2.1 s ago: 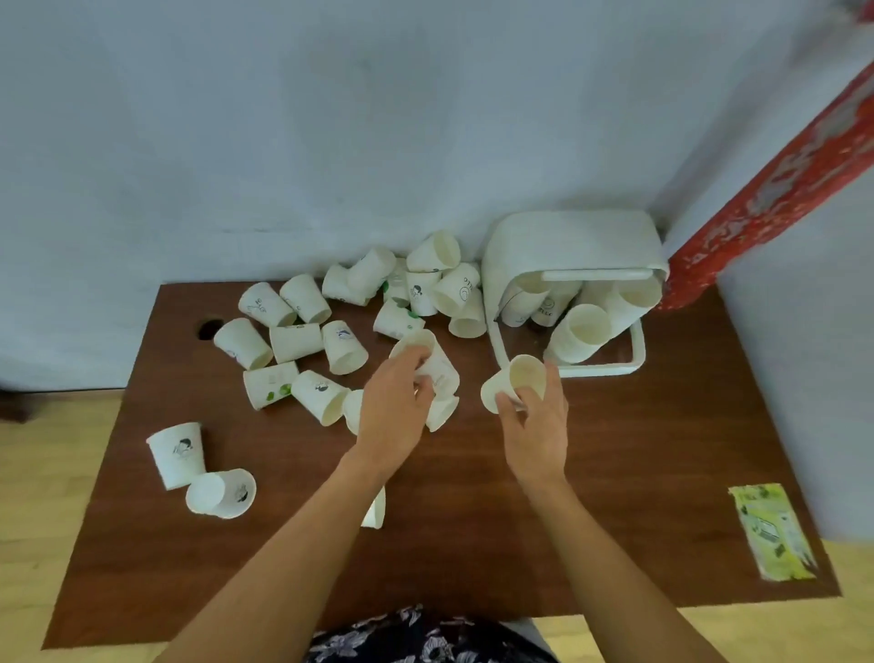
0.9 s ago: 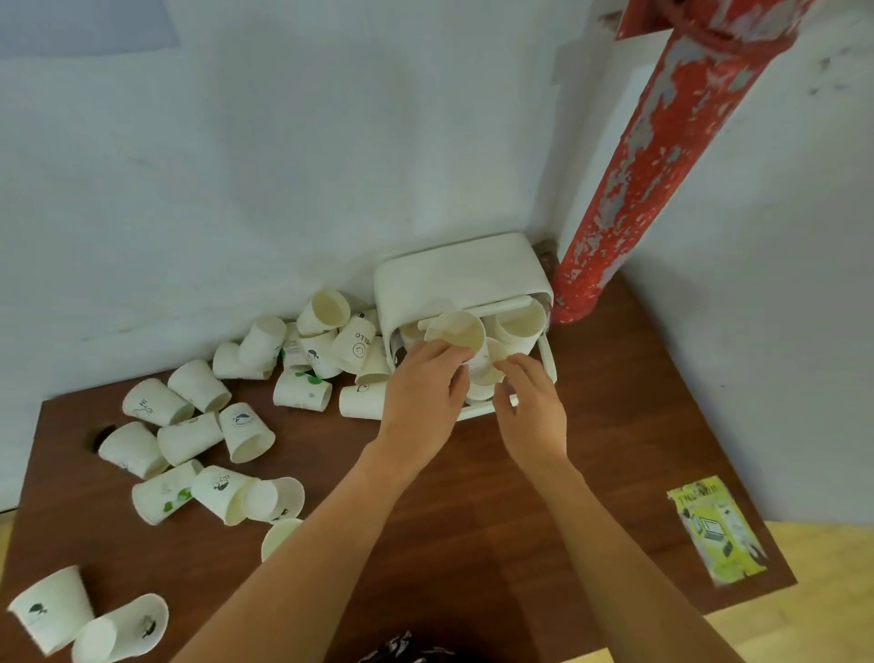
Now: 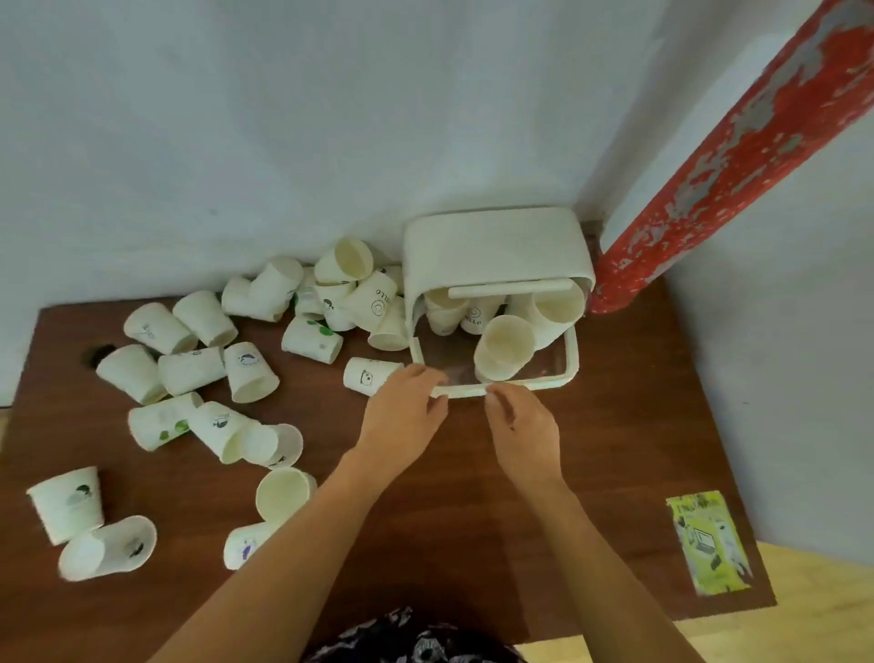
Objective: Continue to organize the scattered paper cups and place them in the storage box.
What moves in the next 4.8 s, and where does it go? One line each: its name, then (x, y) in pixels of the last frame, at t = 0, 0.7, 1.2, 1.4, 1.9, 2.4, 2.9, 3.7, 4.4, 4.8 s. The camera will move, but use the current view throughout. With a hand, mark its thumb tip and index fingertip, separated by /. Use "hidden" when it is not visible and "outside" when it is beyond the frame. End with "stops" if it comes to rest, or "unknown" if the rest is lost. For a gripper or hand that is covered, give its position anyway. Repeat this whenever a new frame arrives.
paper cup with black cartoon figure: (108, 548) (108, 548) (130, 546) (148, 512) (224, 509) (381, 401) (485, 336) (505, 329) (511, 335) (511, 335)
paper cup with green print: (285, 495) (285, 495) (277, 504) (270, 492) (266, 437) (496, 370) (513, 335) hidden hidden hidden
left hand: (444, 391)/(448, 377) (174, 543)/(177, 521) (113, 567)/(98, 534) (118, 546)/(92, 525) (207, 532)/(213, 456) (366, 426)/(360, 427) (472, 355)/(472, 351) (516, 351)/(513, 356) (466, 379)/(462, 366) (307, 469)/(303, 452)
right hand: (494, 395)/(488, 387) (295, 538)/(281, 513) (282, 547)/(277, 529) (263, 528)/(272, 508) (258, 479)/(262, 461) (495, 402)/(499, 382) (523, 367)/(510, 360) (551, 367)/(540, 346) (520, 397)/(506, 383) (403, 453)/(389, 441)

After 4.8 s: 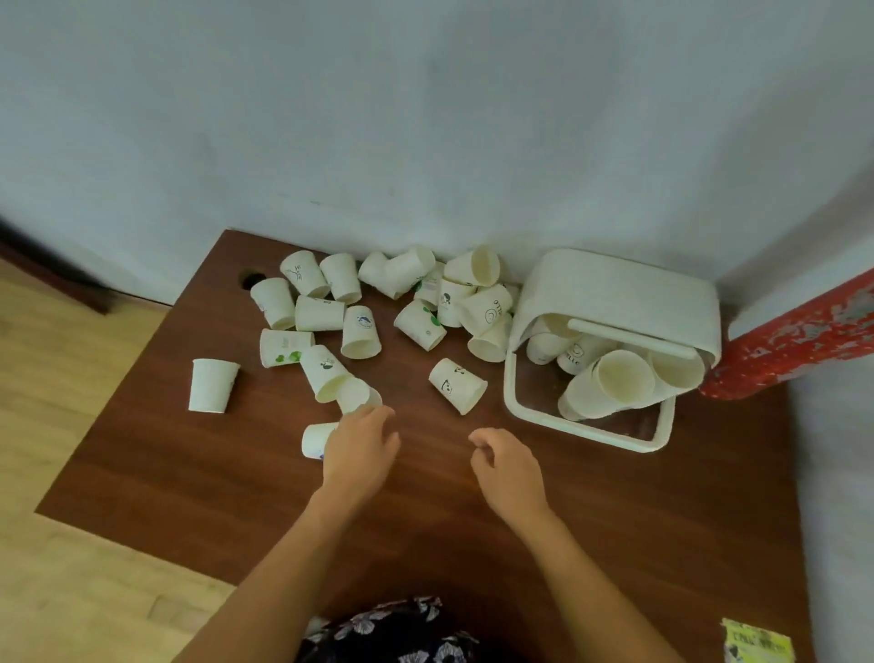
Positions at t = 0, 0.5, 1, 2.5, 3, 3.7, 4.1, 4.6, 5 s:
paper cup with blue round logo: (320, 440) (346, 441) (336, 437) (602, 358) (622, 366) (620, 376) (608, 378) (610, 354) (604, 360)
paper cup with panda print: (457, 385) (451, 386) (443, 391) (614, 374) hidden hidden hidden hidden hidden
stack of nested paper cups: (601, 388) (601, 388) (601, 388) (601, 388) (601, 388) (598, 390) (591, 391) (594, 367) (589, 370)
left hand: (395, 427)/(395, 412) (345, 444)/(357, 413) (349, 407)/(339, 414) (582, 375)/(587, 370) (611, 387)/(613, 381) (619, 388)/(605, 349) (621, 389)/(586, 361) (627, 370)/(595, 345) (588, 382)/(576, 361)
right hand: (478, 449)/(467, 435) (447, 410)/(467, 401) (450, 406)/(451, 402) (589, 394)/(590, 379) (641, 411)/(653, 397) (619, 396)/(644, 372) (610, 408)/(627, 391) (595, 390)/(616, 366) (594, 404)/(605, 385)

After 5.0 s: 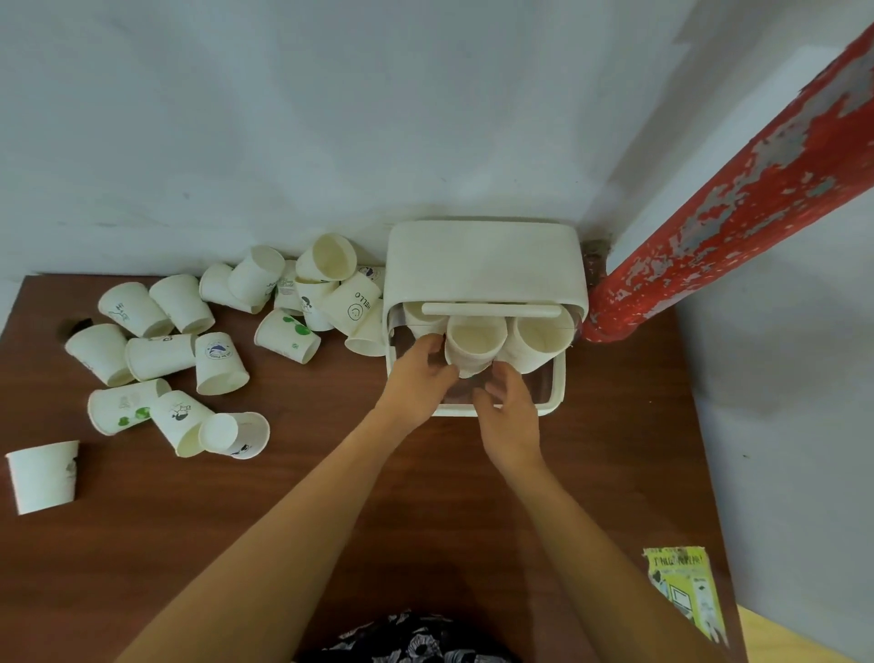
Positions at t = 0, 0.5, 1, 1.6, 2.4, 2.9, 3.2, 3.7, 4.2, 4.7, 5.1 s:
paper cup with black cartoon figure: (183, 421) (183, 421) (185, 420) (203, 432) (269, 454) (271, 458) (296, 447) (305, 453) (387, 356) (422, 361) (422, 368)
paper cup with panda print: (235, 435) (228, 436) (220, 438) (274, 464) (294, 490) (341, 475) (371, 416) (403, 366) (416, 373) hidden hidden
left hand: (461, 368)/(449, 344) (253, 422)/(246, 400) (181, 450)/(178, 409) (161, 437)/(168, 412) (253, 478)/(257, 428) (249, 461)/(234, 429) (287, 477)/(286, 454) (285, 471)/(290, 467) (373, 391)/(375, 384) (407, 406)/(413, 375) (286, 383)/(285, 365)
right hand: (475, 388)/(484, 362) (350, 437)/(351, 418) (219, 470)/(194, 421) (266, 494)/(289, 440) (312, 501)/(322, 500) (367, 490)/(372, 479) (396, 441)/(395, 422) (410, 405)/(412, 378) (447, 425)/(446, 398) (458, 445)/(451, 425) (377, 407)/(368, 393)

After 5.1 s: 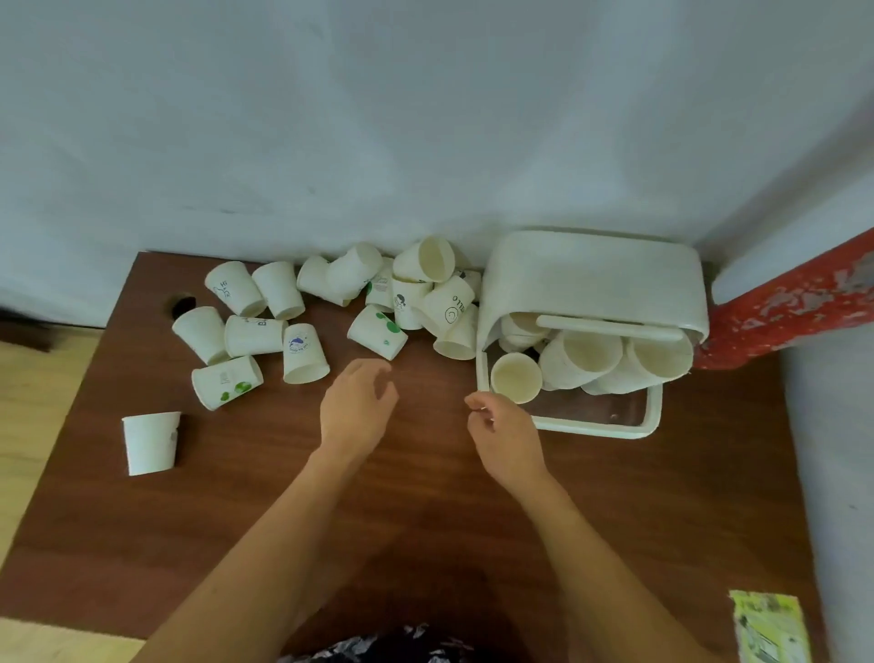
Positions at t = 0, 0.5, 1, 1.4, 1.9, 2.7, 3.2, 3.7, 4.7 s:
paper cup with green leaf print: (377, 332) (382, 332) (392, 365) (409, 370) (473, 361) (516, 369) (517, 377) (517, 377) hidden
paper cup with spiral print: (445, 303) (441, 307) (426, 347) (516, 382) (517, 380) hidden hidden hidden hidden
paper cup with green print: (457, 338) (457, 338) (457, 338) (457, 338) (457, 338) (457, 338) (457, 338) (446, 358) (524, 380)
paper cup with blue round logo: (305, 353) (305, 353) (305, 353) (305, 353) (305, 353) (305, 353) (305, 353) (306, 350) (369, 395)
left hand: (389, 379)/(388, 362) (374, 337)/(352, 310) (370, 356)/(372, 347) (395, 388)/(396, 374) (475, 397)/(479, 392) (523, 398)/(531, 382) (394, 388)/(395, 373) (302, 386)/(313, 344) (342, 395)/(346, 368)
right hand: (475, 412)/(465, 397) (433, 334)/(442, 288) (440, 343)/(439, 324) (529, 400)/(544, 379) (541, 414)/(543, 404) (569, 433)/(562, 424) (470, 414)/(470, 409) (441, 394)/(436, 346) (536, 400)/(552, 375)

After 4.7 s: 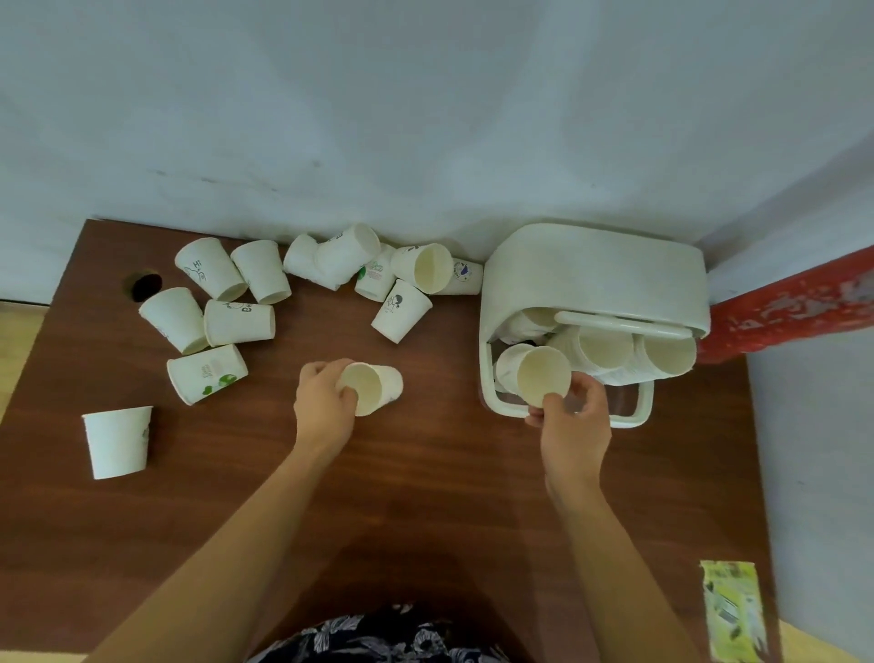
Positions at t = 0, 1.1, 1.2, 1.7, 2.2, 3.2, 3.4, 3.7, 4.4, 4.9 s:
paper cup with blue round logo: (370, 387) (529, 368) (529, 368) (529, 368) (529, 368) hidden hidden hidden hidden hidden
paper cup with black cartoon figure: (402, 312) (402, 312) (402, 312) (411, 306) (413, 320) (435, 367) (450, 365) (483, 365) (516, 356) (515, 355)
white paper cup with dark print: (423, 267) (423, 267) (423, 267) (423, 267) (419, 260) (513, 366) (553, 373) (538, 367) (531, 369) (530, 373)
left hand: (344, 389)/(347, 359) (513, 372)/(506, 355) (502, 369)/(494, 351) (417, 321)/(406, 292) (414, 331)/(407, 283) (439, 397)/(437, 379) (455, 398)/(455, 378) (504, 403)/(503, 390) (537, 397)/(535, 381) (536, 392)/(534, 379)
right hand: (553, 396)/(569, 371) (567, 428)/(567, 407) (555, 417)/(549, 403) (465, 347)/(460, 325) (416, 291)/(419, 280) (549, 393)/(548, 376) (566, 405)/(564, 390) (537, 402)/(529, 389) (523, 401)/(517, 400) (543, 408)/(534, 385)

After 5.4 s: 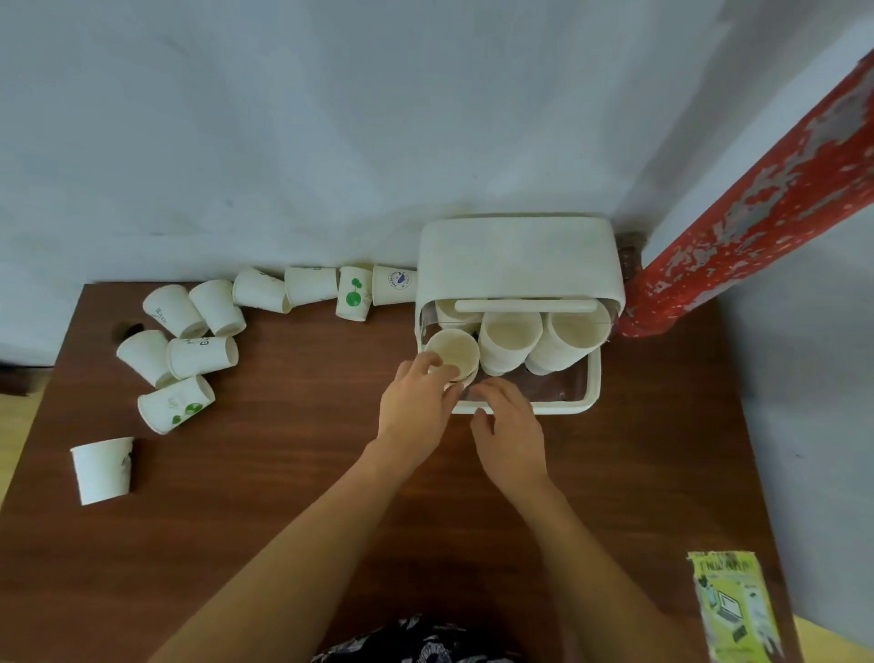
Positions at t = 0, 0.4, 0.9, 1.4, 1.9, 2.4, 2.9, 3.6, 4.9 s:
paper cup with black cartoon figure: (102, 470) (102, 470) (102, 470) (138, 441) (198, 449) (285, 417) (337, 375) (428, 345) (464, 359)
paper cup with green leaf print: (176, 403) (176, 403) (176, 403) (171, 402) (234, 427) (346, 412) (466, 353) (462, 368) hidden
left hand: (455, 382)/(456, 375) (437, 373)/(439, 369) (173, 424)/(157, 402) (136, 442)/(130, 425) (190, 425)/(192, 418) (258, 416)/(266, 411) (313, 395)/(320, 409) (430, 377)/(437, 370) (226, 339)/(216, 322)
right hand: (481, 412)/(469, 391) (471, 411)/(454, 390) (289, 421)/(277, 410) (170, 416)/(158, 391) (228, 433)/(194, 405) (328, 442)/(336, 441) (457, 394)/(458, 381) (467, 406)/(475, 366) (373, 306)/(375, 281)

